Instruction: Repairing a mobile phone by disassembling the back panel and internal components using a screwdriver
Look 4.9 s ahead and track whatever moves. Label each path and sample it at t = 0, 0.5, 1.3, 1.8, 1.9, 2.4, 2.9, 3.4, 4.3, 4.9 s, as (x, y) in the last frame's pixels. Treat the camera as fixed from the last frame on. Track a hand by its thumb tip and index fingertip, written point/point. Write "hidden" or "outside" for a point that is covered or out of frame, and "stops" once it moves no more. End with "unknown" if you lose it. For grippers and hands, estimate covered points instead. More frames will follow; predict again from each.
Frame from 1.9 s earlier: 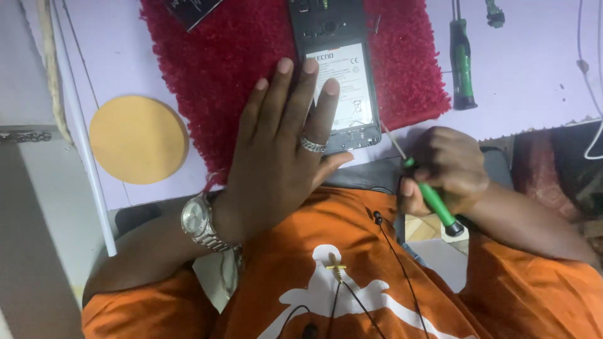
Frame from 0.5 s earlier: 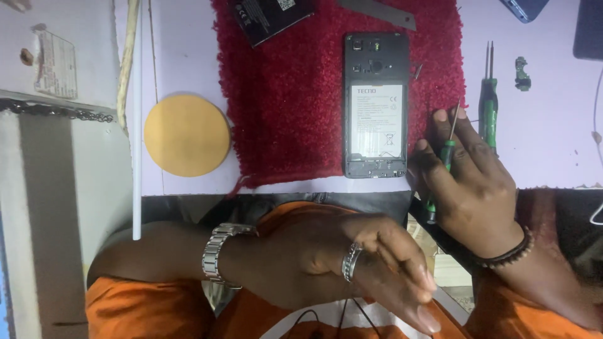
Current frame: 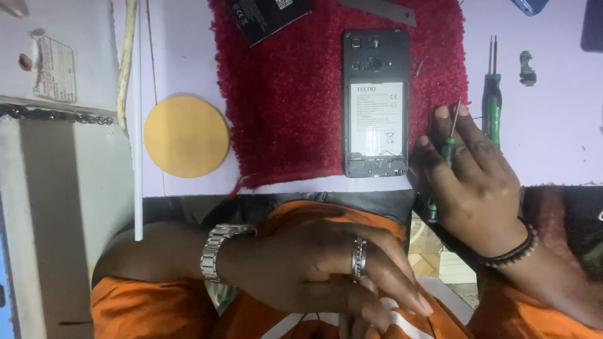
green-handled screwdriver: (446, 160) (386, 301) (496, 133) (469, 239) (463, 239) (430, 247) (448, 242) (470, 222) (427, 251) (467, 185)
left hand: (381, 308)/(424, 299) (312, 181)/(332, 161) (378, 216)/(381, 117) (374, 185)/(379, 128) (375, 186)/(378, 130) (376, 188)/(381, 129) (376, 184)/(380, 132) (374, 184)/(380, 133) (377, 180)/(380, 138) (359, 183)/(376, 133)
right hand: (417, 160)/(423, 144) (361, 320)/(342, 306) (462, 133)/(473, 119) (453, 220)/(429, 203) (448, 223)/(428, 207) (408, 238)/(409, 215) (437, 232)/(418, 207) (457, 217)/(425, 197) (408, 247)/(408, 222) (433, 181)/(431, 169)

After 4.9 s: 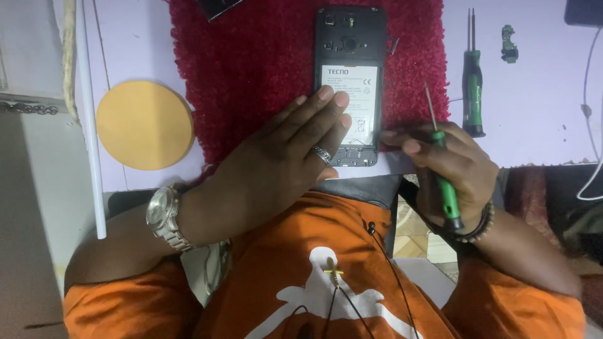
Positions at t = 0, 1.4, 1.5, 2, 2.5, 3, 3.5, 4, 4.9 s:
green-handled screwdriver: (443, 169) (390, 183) (391, 183) (434, 182) (466, 232) (402, 147) (491, 105) (446, 136) (415, 179)
black plastic cover strip: (351, 157) (344, 155) (344, 155) (346, 154) (268, 85) (258, 88) stops
left hand: (335, 170)/(348, 117) (328, 166)/(345, 121) (332, 169)/(346, 121) (326, 158)/(323, 149) (251, 99)/(245, 82) (338, 181)/(333, 142) (329, 167)/(331, 143) (325, 165)/(331, 143) (324, 166)/(329, 145)
right hand: (408, 166)/(406, 153) (371, 169)/(375, 174) (370, 169)/(375, 173) (403, 160)/(405, 166) (449, 219)/(431, 173) (397, 145)/(394, 134) (438, 139)/(435, 113) (383, 152)/(380, 139) (388, 161)/(395, 183)

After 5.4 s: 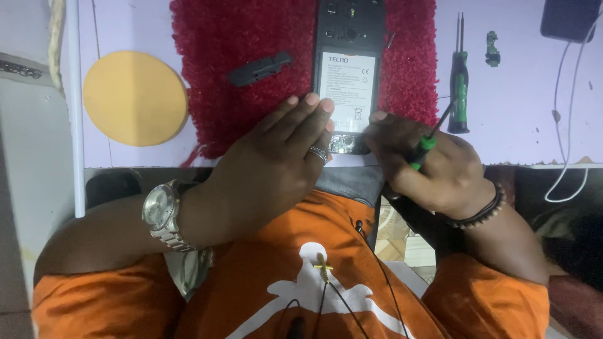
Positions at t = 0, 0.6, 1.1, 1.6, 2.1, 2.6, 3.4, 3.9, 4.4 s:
green-handled screwdriver: (421, 153) (397, 274) (369, 229) (345, 220) (392, 227) (372, 232) (397, 168) (394, 168) (396, 178)
small green circuit board: (344, 143) (344, 143) (344, 143) (344, 143) (344, 143) (344, 143) (350, 143) (359, 143) (366, 144)
left hand: (320, 153)/(328, 130) (322, 155)/(324, 130) (328, 155)/(324, 130) (327, 162)/(330, 130) (318, 152)/(326, 129) (321, 153)/(327, 126) (332, 145)/(334, 129) (343, 166)/(343, 144) (354, 186)/(354, 138)
right hand: (377, 143)/(378, 149) (370, 264)/(383, 217) (340, 241)/(363, 204) (314, 200)/(339, 196) (353, 208)/(370, 185) (340, 199)/(361, 188) (361, 149)/(371, 130) (366, 156)/(373, 135) (366, 158)/(378, 138)

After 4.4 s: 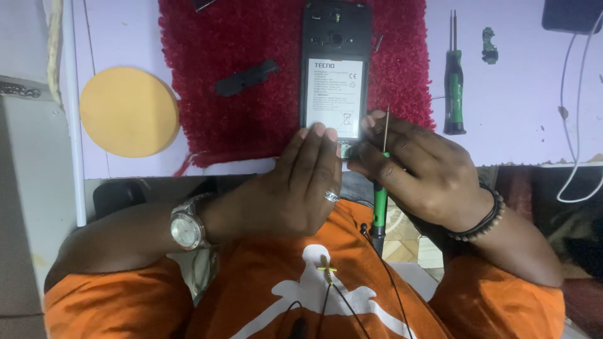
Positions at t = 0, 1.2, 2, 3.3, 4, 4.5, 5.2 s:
green-handled screwdriver: (383, 184) (426, 176) (510, 75) (383, 241) (373, 225) (379, 217) (379, 212)
small green circuit board: (345, 151) hidden hidden (248, 125) stops
small green circuit board: (490, 45) (490, 45) (495, 45) (333, 185) (337, 161) (342, 154) (340, 151)
left hand: (337, 193)/(338, 145) (253, 119)/(244, 133) (272, 140)/(260, 136) (298, 163)/(300, 164) (325, 176)/(325, 163) (325, 193)/(333, 151) (324, 177)/(333, 154)
right hand: (353, 163)/(363, 143) (397, 142)/(406, 131) (505, 56)/(520, 38) (358, 201)/(362, 218) (350, 185)/(353, 198) (347, 175)/(354, 191) (347, 179)/(354, 190)

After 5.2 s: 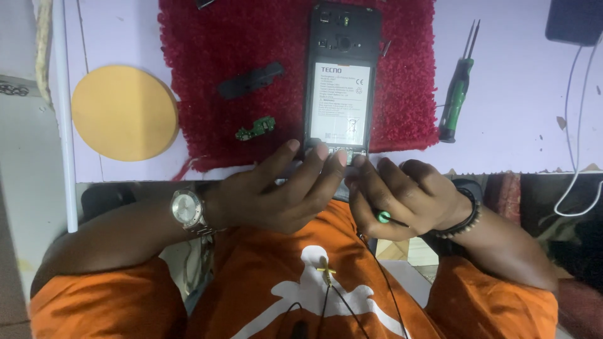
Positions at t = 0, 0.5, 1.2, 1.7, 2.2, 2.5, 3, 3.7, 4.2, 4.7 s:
green-handled screwdriver: (383, 218) (425, 189) (399, 194) (423, 150) (425, 155) (455, 174) (419, 176) (404, 190) (397, 195) (427, 181)
left hand: (329, 181)/(339, 158) (334, 179)/(336, 150) (337, 183)/(344, 149) (333, 156)/(329, 157) (338, 161)/(334, 160) (337, 169)/(333, 163) (337, 175)/(330, 166) (335, 177)/(328, 164) (328, 178)/(323, 172) (328, 178)/(321, 172)
right hand: (351, 183)/(358, 194) (373, 186)/(379, 167) (366, 185)/(374, 185) (350, 175)/(376, 145) (373, 169)/(393, 122) (411, 186)/(406, 175) (393, 192)/(387, 178) (378, 180)/(380, 186) (378, 198)/(375, 189) (392, 196)/(400, 183)

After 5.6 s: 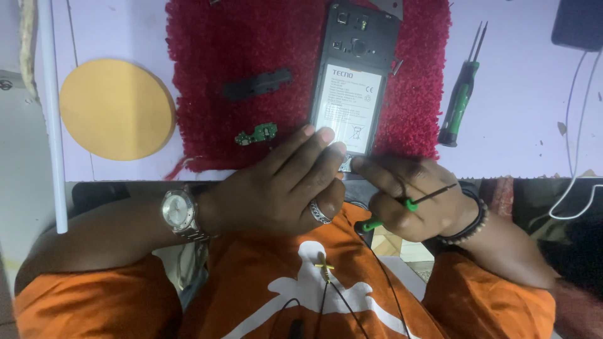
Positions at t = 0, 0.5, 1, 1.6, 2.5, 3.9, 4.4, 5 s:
green-handled screwdriver: (403, 209) (418, 202) (503, 238) (415, 203) (385, 215) (442, 183) (432, 173) (404, 184)
left hand: (338, 191)/(327, 181) (338, 195)/(324, 183) (342, 172)/(342, 163) (336, 183)/(343, 156) (334, 190)/(342, 155) outside/(362, 329) (319, 200)/(325, 186) (247, 96)/(262, 41)
right hand: (383, 194)/(386, 203) (372, 199)/(389, 199) (479, 214)/(471, 182) (387, 181)/(368, 162) (368, 190)/(362, 159) (410, 156)/(398, 148) (401, 158)/(395, 159) (363, 180)/(359, 157)

